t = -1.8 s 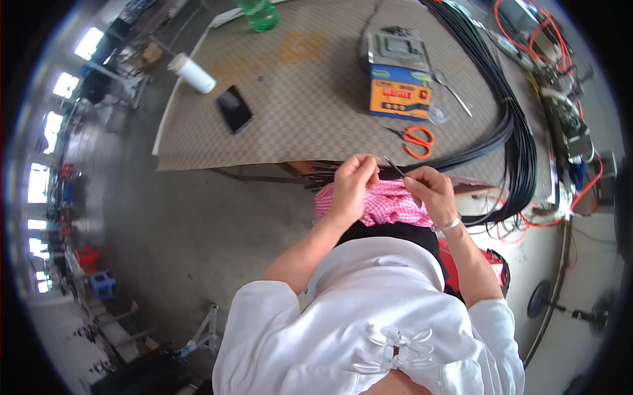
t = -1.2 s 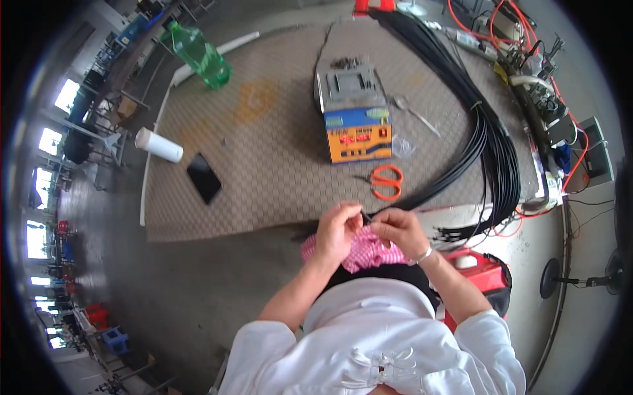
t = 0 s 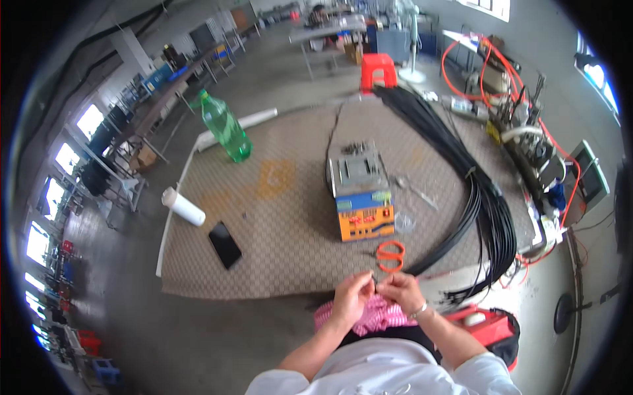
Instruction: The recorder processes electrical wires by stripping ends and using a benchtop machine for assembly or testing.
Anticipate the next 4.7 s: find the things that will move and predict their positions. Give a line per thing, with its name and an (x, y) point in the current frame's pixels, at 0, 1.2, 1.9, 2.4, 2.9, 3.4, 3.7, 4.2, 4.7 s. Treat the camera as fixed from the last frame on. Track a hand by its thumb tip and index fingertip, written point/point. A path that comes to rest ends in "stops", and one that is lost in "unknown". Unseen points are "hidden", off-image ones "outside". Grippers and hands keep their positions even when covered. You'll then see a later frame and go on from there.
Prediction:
left hand: (365, 276)/(372, 275) (369, 280)/(376, 279) (370, 284)/(373, 282) (363, 281)/(376, 282) (367, 281)/(380, 285) stops
right hand: (380, 286)/(382, 290) (387, 289)/(388, 290) (383, 293)/(387, 295) (388, 291)/(385, 295) (394, 289)/(392, 300) stops

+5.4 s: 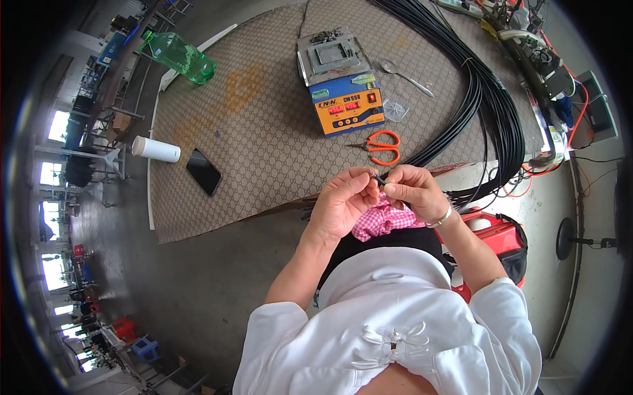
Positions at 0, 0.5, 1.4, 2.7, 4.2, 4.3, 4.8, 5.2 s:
black cable with stripped end: (381, 182) (385, 177) (380, 180) (408, 109) (381, 86) (381, 86) (348, 51) (348, 53)
left hand: (359, 174)/(371, 171) (359, 170)/(375, 169) (358, 171)/(371, 173) (359, 179)/(367, 178) (332, 94)/(356, 93) (331, 94)/(356, 93) (359, 125)/(374, 124) (363, 136)/(374, 135)
right hand: (390, 186)/(391, 190) (396, 180)/(390, 184) (388, 187)/(388, 187) (417, 106)/(415, 109) (372, 93)/(369, 87) (371, 92)/(368, 87) (358, 47)/(357, 48) (354, 46)/(353, 48)

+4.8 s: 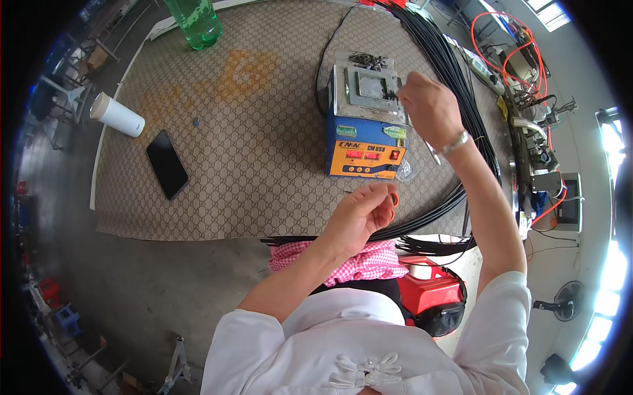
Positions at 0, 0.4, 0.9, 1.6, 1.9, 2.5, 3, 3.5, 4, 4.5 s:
black cable with stripped end: (397, 96) (387, 91) (382, 91) (384, 88) (390, 89) (384, 92) (394, 96) (419, 191) (414, 201) (407, 209)
left hand: (381, 187)/(393, 189) (375, 194)/(386, 197) (373, 196)/(384, 197) (373, 195)/(383, 198) (372, 196)/(382, 199) (371, 196)/(381, 199) (366, 186)/(377, 188) (351, 141)/(369, 139) (353, 141)/(367, 152) (348, 143)/(361, 153)
right hand: (409, 97)/(407, 97) (397, 88)/(394, 89) (393, 88)/(390, 88) (397, 85)/(395, 84) (399, 86)/(400, 85) (398, 89)/(397, 89) (403, 96)/(400, 96) (400, 136)/(389, 136) (393, 149)/(383, 150) (389, 156)/(380, 155)

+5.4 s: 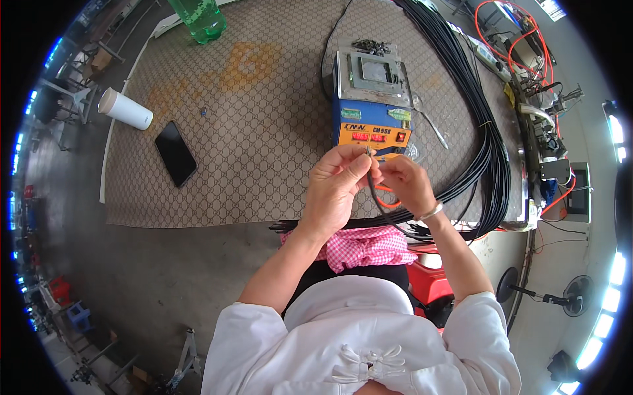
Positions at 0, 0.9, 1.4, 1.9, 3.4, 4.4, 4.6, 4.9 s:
black cable with stripped end: (377, 202) (368, 226) (372, 230) (369, 231) (374, 245) (382, 266) (376, 258) (368, 255)
orange-handled scissors: (386, 195) (406, 194) (404, 200) (401, 200) (384, 184) (376, 194) (381, 193) (396, 223)
left hand: (363, 158)/(370, 152) (357, 182)/(364, 180) (363, 186)/(366, 188) (363, 185)/(367, 189) (359, 188)/(361, 183) (374, 214)/(378, 209) (364, 209)/(366, 203) (355, 203)/(359, 191)
right hand: (386, 176)/(383, 171) (396, 188)/(380, 182) (388, 209)/(374, 196) (384, 210)/(374, 194) (371, 203)/(365, 190) (376, 190)/(371, 177) (375, 191)/(374, 172) (382, 217)/(370, 210)

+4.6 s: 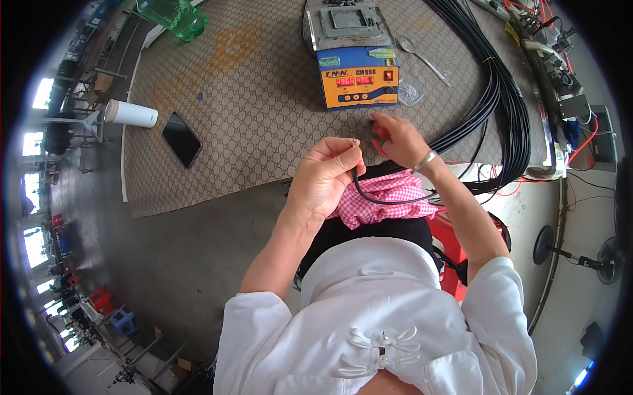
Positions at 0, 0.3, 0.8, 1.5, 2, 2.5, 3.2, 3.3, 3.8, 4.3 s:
orange-handled scissors: (380, 137) (388, 158) (374, 167) (379, 155) (379, 129) (377, 132) (402, 166) stops
left hand: (352, 148)/(355, 143) (345, 146)/(349, 134) (346, 142)/(346, 134) (341, 143)/(342, 138) (343, 142)/(346, 138) (347, 145)/(353, 139) stops
right hand: (378, 138)/(374, 119) (375, 156)/(367, 153) (360, 165)/(369, 168) (364, 153)/(371, 147) (371, 147)/(367, 132) (383, 142)/(379, 132) (387, 165)/(379, 159) (383, 173)/(377, 162) (383, 171)/(378, 165) (380, 169)/(377, 167)

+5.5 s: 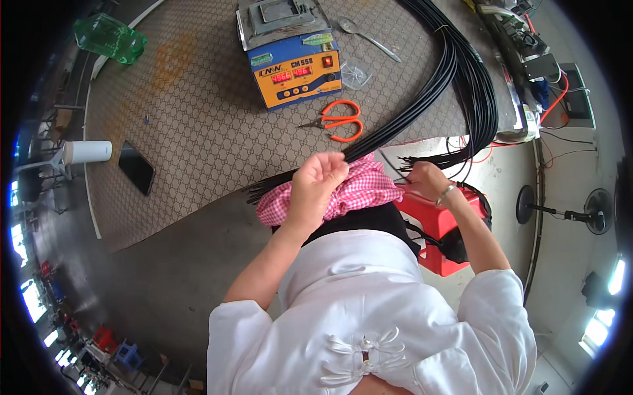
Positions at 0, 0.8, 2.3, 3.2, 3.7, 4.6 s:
black cable with stripped end: hidden (368, 157) (343, 179) (339, 195) (329, 191) (330, 202)
left hand: (345, 166)/(344, 157) (346, 173)/(347, 158) (300, 197)/(293, 199) (326, 199)/(313, 202) (310, 200)/(314, 189) (310, 204)/(314, 198)
right hand: (409, 185)/(412, 182) (390, 141)/(384, 157) (380, 169)/(379, 153) (349, 197)/(349, 195) (348, 188)/(344, 187) (345, 201)/(342, 206)

